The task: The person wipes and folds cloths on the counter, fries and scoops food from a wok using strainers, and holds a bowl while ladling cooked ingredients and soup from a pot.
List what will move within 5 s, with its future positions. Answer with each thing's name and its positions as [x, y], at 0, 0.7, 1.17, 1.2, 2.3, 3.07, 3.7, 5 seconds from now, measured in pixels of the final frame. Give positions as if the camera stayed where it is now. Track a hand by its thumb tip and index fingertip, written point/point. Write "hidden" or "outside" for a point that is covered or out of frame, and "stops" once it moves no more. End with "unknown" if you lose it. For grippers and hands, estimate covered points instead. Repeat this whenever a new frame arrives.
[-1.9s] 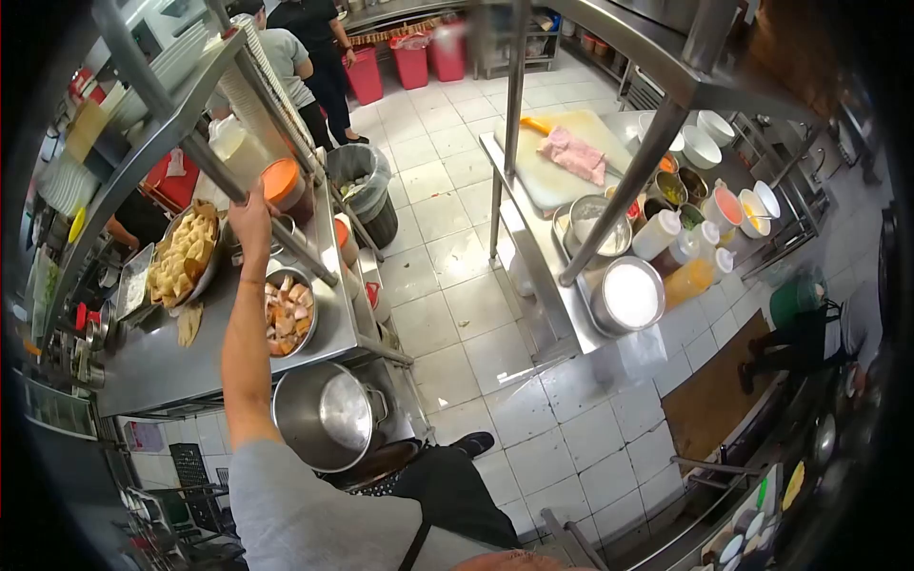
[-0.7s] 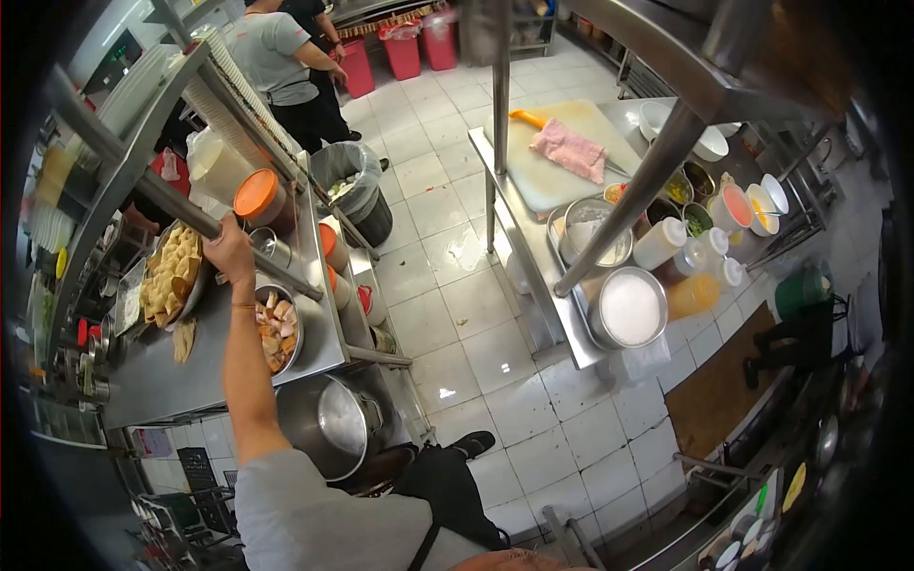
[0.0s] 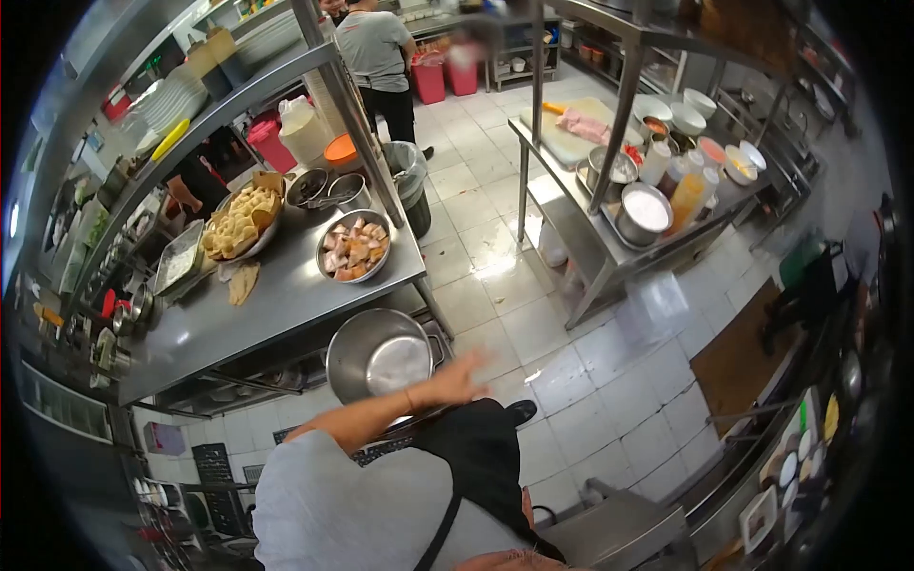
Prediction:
left hand: [483, 384]/[487, 348] [456, 435]/[469, 427] outside outside outside outside outside outside
right hand: [527, 502]/[532, 500] outside outside outside outside outside unknown

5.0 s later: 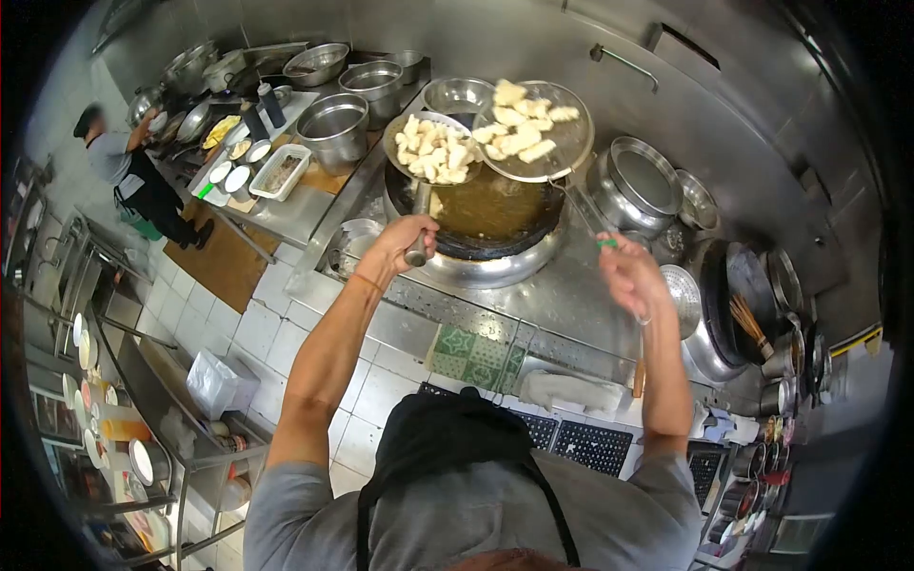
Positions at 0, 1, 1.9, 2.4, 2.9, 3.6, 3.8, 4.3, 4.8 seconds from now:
large perforated steel skimmer: [431, 154] [445, 165] [331, 235] [357, 244] stops
wire mesh strainer with green-banded handle: [534, 134] [562, 142] [453, 175] [449, 170] [452, 173] [441, 186] [446, 183] [685, 250] [701, 259]
battered fried food pieces: [434, 150] [455, 158] [333, 223] [359, 236] stops
left hand: [434, 224]/[430, 227] [434, 231]/[424, 236] [319, 326]/[315, 328] [353, 328]/[348, 332] [354, 321]/[359, 322] [336, 325]/[343, 328] [314, 352]/[322, 355] [357, 419]/[356, 424] [353, 400]/[355, 400]
right hand: [605, 245]/[601, 238] [593, 230]/[588, 226] [501, 249]/[497, 246] [506, 256]/[498, 251] [502, 253]/[498, 249] [499, 268]/[492, 261] [505, 274]/[494, 262] [657, 364]/[657, 352] [674, 368]/[681, 358]

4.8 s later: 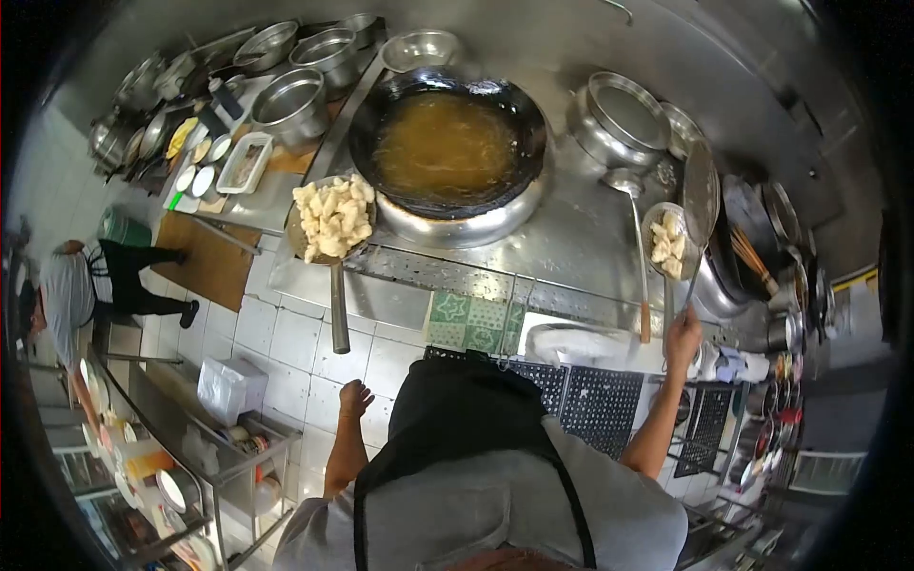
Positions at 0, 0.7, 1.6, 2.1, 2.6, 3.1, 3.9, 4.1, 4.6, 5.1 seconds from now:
wire mesh strainer with green-banded handle: [700, 197] [478, 133] [625, 31] [592, 56] [558, 85] [563, 79] [519, 73] [522, 84] [530, 120] [538, 160]
left hand: [358, 382]/[361, 380] [388, 409]/[390, 407] [374, 436]/[375, 437] [406, 475]/[411, 477] [488, 340]/[487, 337] [506, 333]/[504, 331] [508, 335]/[504, 335] [486, 353]/[481, 354] outside outside
right hand: [682, 313]/[687, 301] [535, 213]/[530, 207] [640, 143]/[637, 128] [681, 186]/[685, 174] [608, 201]/[601, 198] [612, 205]/[605, 200] [607, 193]/[590, 176] [560, 203]/[541, 189] [520, 253]/[496, 235] [587, 256]/[573, 255]

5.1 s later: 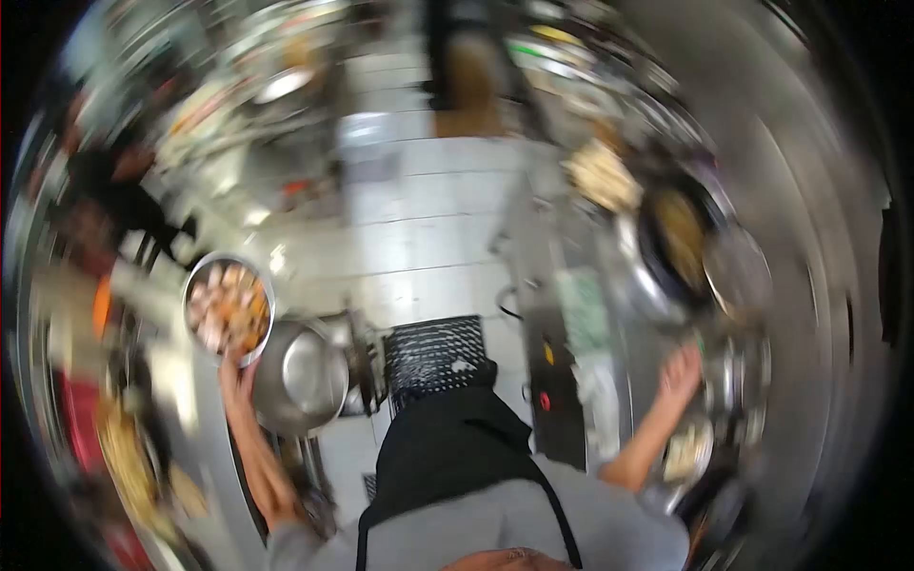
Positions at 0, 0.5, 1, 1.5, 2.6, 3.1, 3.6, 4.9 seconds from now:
wire mesh strainer with green-banded handle: [735, 276] [740, 236] [742, 242] [724, 245] [748, 235] hidden hidden hidden
shallow steel bowl: [228, 308] [683, 168] [747, 194] [738, 174] [201, 420] [199, 429] [189, 392] [345, 230]
raw meat chunks: [228, 308] [681, 168] [748, 240] [725, 239] hidden hidden hidden hidden
left hand: [237, 345]/[240, 333] [661, 158]/[658, 144] [722, 196]/[734, 186] [710, 157]/[726, 140] [223, 436]/[220, 428] [227, 440]/[224, 436] [225, 410]/[217, 407] [336, 272]/[337, 266]
right hand: [694, 351]/[690, 343] [706, 322]/[708, 318] [722, 301]/[724, 298] [710, 311]/[710, 301] [700, 322]/[707, 311] [628, 405]/[635, 402] [605, 328]/[615, 324] [694, 209]/[701, 205]

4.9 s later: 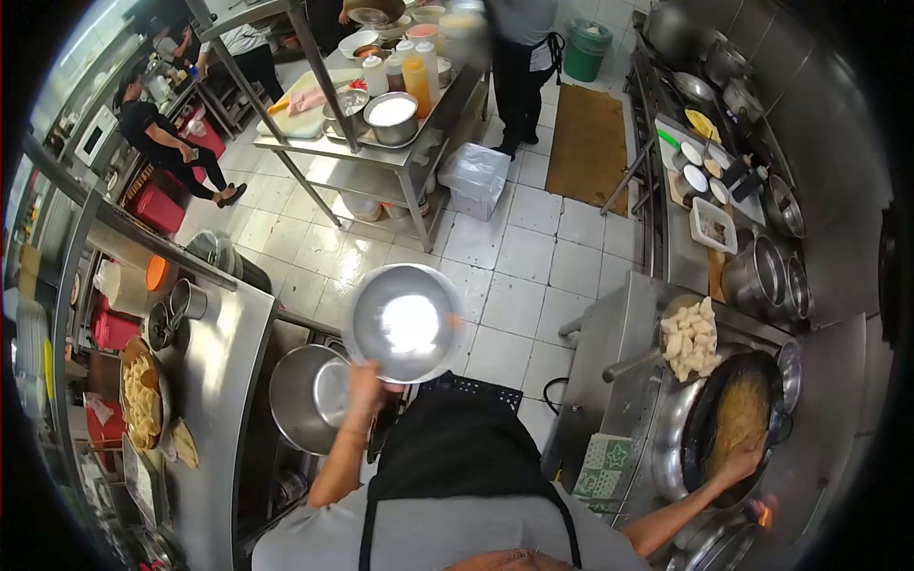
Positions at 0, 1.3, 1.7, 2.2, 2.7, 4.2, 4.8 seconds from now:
shallow steel bowl: [404, 323] hidden hidden hidden hidden [199, 412] [199, 412]
left hand: [380, 363]/[385, 353] [467, 260]/[463, 260] [465, 227]/[462, 240] [497, 185]/[489, 192] [538, 169]/[525, 175] [507, 212]/[502, 209] [471, 216]/[464, 224]
right hand: [752, 428]/[762, 423] [566, 248]/[569, 249] [585, 215]/[586, 217] [588, 217]/[589, 235] [576, 206]/[576, 222] [563, 228]/[563, 234] [572, 206]/[571, 209]

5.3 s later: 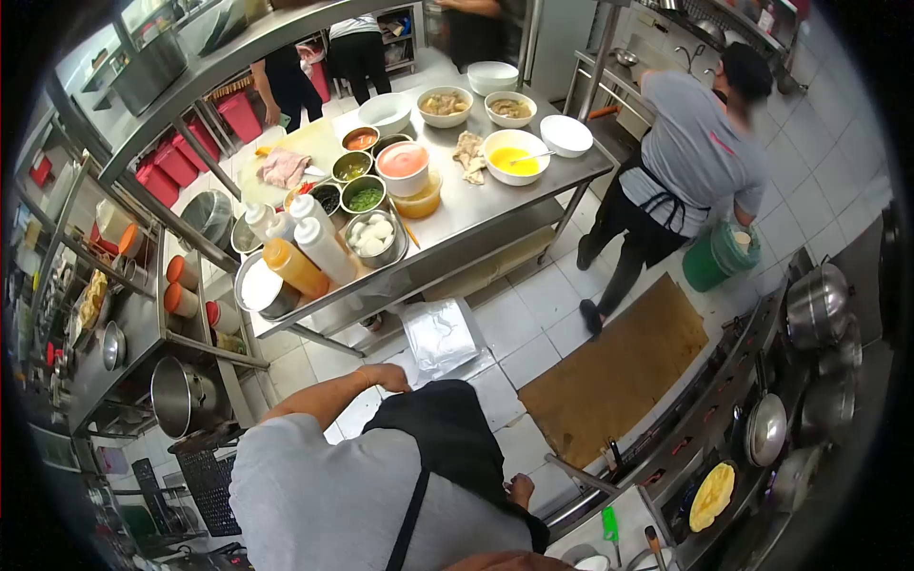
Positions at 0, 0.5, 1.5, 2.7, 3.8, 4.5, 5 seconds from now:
white bowl: [491, 74] [491, 74] [478, 52] [561, 508] outside [269, 545] [140, 346]
white bowl: [491, 84] [491, 84] [482, 59] [564, 498] outside [289, 537] [322, 528]
left hand: [412, 393]/[405, 390] [556, 155]/[557, 152] [464, 80]/[459, 72] [615, 519]/[584, 524] outside [292, 563]/[295, 558] [319, 540]/[320, 539]
right hand: [513, 474]/[511, 477] [551, 457]/[546, 461] [596, 364]/[598, 364] [518, 517]/[534, 541] outside [228, 527]/[215, 540] [160, 344]/[154, 340]

